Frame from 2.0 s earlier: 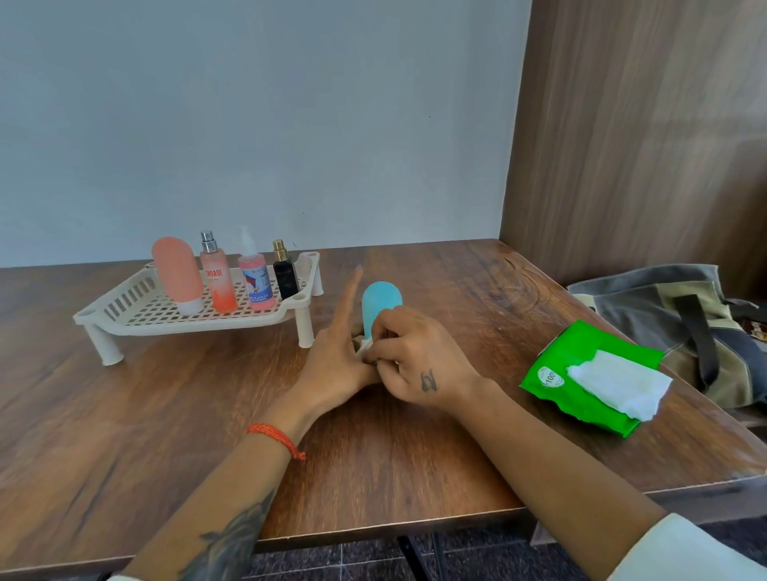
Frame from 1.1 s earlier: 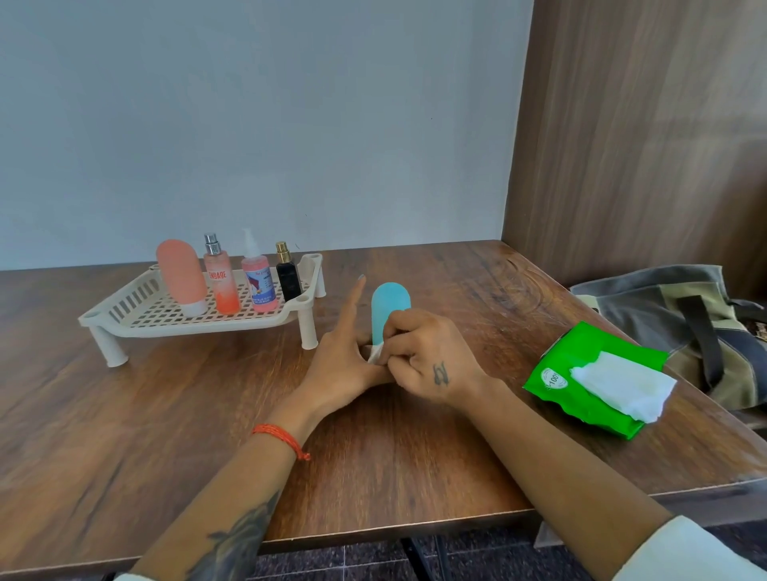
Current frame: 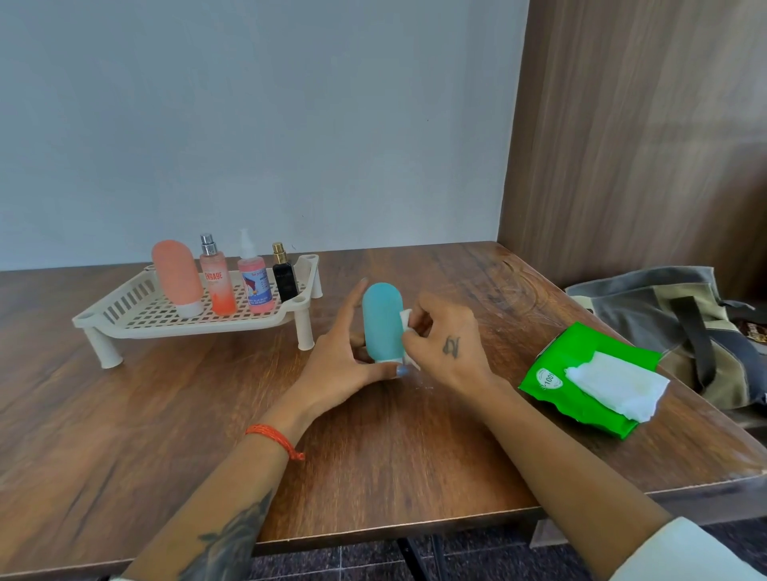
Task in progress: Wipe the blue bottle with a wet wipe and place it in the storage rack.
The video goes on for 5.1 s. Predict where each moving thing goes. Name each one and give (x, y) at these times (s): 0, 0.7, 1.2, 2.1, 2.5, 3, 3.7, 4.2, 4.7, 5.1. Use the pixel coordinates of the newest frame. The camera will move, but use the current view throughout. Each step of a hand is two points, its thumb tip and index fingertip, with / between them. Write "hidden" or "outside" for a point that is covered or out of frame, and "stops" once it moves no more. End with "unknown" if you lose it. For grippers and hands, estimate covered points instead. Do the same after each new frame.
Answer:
small crumpled white wet wipe: (406, 335) (395, 329) (384, 344) (398, 316) (379, 344) (374, 350) (382, 296) (365, 295) (391, 293) (393, 307)
left hand: (410, 367)/(367, 274) (402, 365)/(372, 287) (397, 369)/(373, 292) (407, 371)/(376, 287) (399, 374)/(369, 291) (393, 373)/(366, 293) (400, 377)/(376, 279) (400, 378)/(383, 292) (400, 379)/(379, 283) (403, 379)/(382, 281)
right hand: (409, 330)/(413, 329) (411, 328)/(405, 333) (395, 351)/(390, 357) (401, 317)/(398, 306) (390, 347)/(381, 350) (384, 358)/(376, 355) (401, 312)/(379, 285) (394, 320)/(369, 287) (411, 301)/(390, 270) (398, 310)/(388, 286)

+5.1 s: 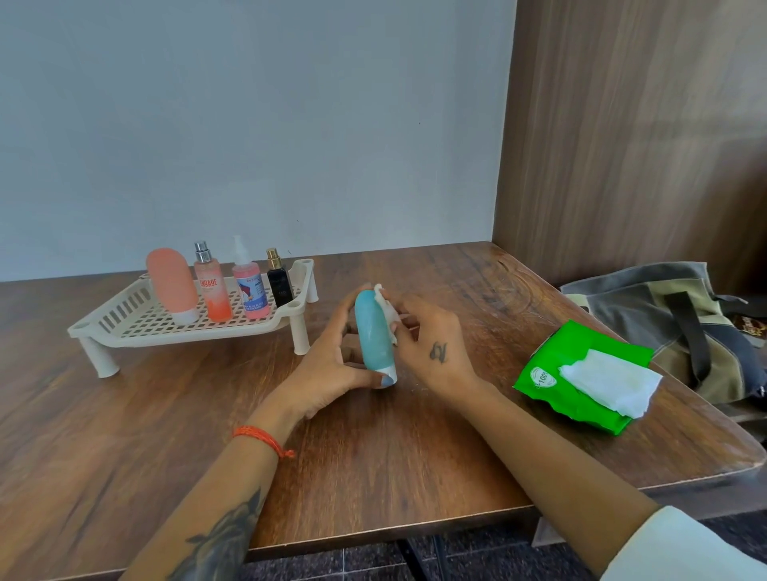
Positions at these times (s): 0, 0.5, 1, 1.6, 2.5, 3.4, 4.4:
small crumpled white wet wipe: (387, 310) (360, 323) (386, 314) (395, 337) (396, 296) (377, 342) (382, 298)
right hand: (392, 313)/(382, 289) (384, 334)/(368, 317) (397, 317)/(387, 300) (397, 336)/(393, 318) (406, 301)/(403, 292) (392, 331)/(380, 329) (396, 306)/(389, 293)

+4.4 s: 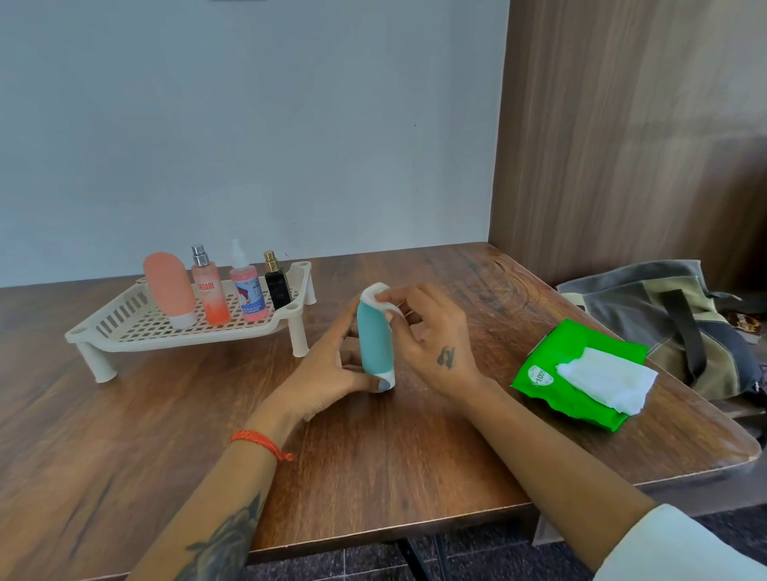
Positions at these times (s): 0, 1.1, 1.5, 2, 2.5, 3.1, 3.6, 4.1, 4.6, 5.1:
blue squeeze bottle: (376, 340) (376, 340) (374, 339) (375, 340) (375, 339) (372, 335) (374, 340) (370, 336) (348, 318) (342, 312)
small crumpled white wet wipe: (380, 300) (392, 317) (403, 373) (369, 323) (377, 315) (371, 364) (360, 305) (390, 329) (377, 336) (377, 321)
left hand: (394, 383)/(376, 294) (391, 383)/(379, 294) (391, 386)/(378, 298) (387, 383)/(379, 305) (388, 386)/(376, 302) (388, 386)/(375, 304) (389, 383)/(377, 308) (392, 382)/(372, 301) (380, 353)/(331, 279) (360, 321)/(323, 281)
right hand: (393, 307)/(387, 294) (398, 320)/(395, 316) (398, 360)/(399, 362) (390, 326)/(371, 317) (394, 321)/(380, 314) (384, 365)/(375, 372) (390, 320)/(368, 299) (392, 334)/(388, 329) (387, 329)/(373, 321) (397, 314)/(380, 306)

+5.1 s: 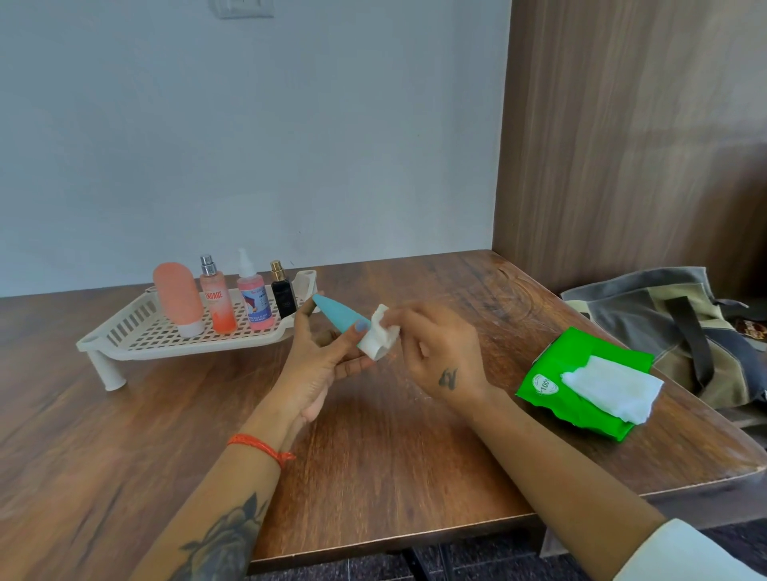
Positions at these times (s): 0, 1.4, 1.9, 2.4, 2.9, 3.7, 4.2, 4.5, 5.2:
blue squeeze bottle: (348, 321) (344, 309) (341, 310) (354, 322) (366, 331) (346, 297) (226, 245) (132, 223) (153, 307)
small crumpled white wet wipe: (382, 329) (404, 318) (406, 324) (398, 357) (407, 365) stops
left hand: (365, 330)/(328, 290) (377, 333)/(314, 271) (368, 333)/(312, 270) (373, 348)/(330, 273) (382, 356)/(341, 276) (330, 284)/(321, 256) (155, 228)/(163, 215) (76, 264)/(100, 254) (79, 307)/(87, 275)
right hand: (402, 323)/(385, 315) (404, 330)/(393, 326) (408, 324)/(404, 315) (393, 347)/(396, 338) (354, 320)/(355, 290) (330, 281)/(331, 266) (197, 216)/(208, 209) (104, 194)/(115, 182) (130, 288)/(137, 280)

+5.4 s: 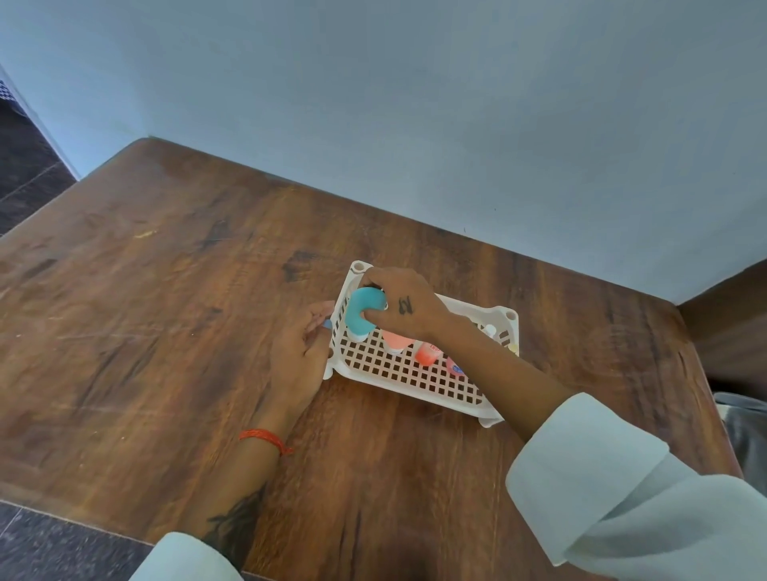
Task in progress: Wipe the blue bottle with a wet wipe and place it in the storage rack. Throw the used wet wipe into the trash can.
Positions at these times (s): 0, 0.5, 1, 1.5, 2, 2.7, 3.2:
small crumpled white wet wipe: (570, 469) (570, 469) (570, 469) (568, 466) (601, 526) outside outside
left hand: (324, 329)/(339, 305) (335, 311)/(337, 285) (504, 315)/(505, 275) (565, 476)/(585, 442) (622, 530)/(630, 529) outside outside
right hand: (359, 309)/(361, 290) (360, 302)/(361, 272) (516, 311)/(527, 277) (594, 484)/(592, 479) (636, 538)/(635, 530) outside outside

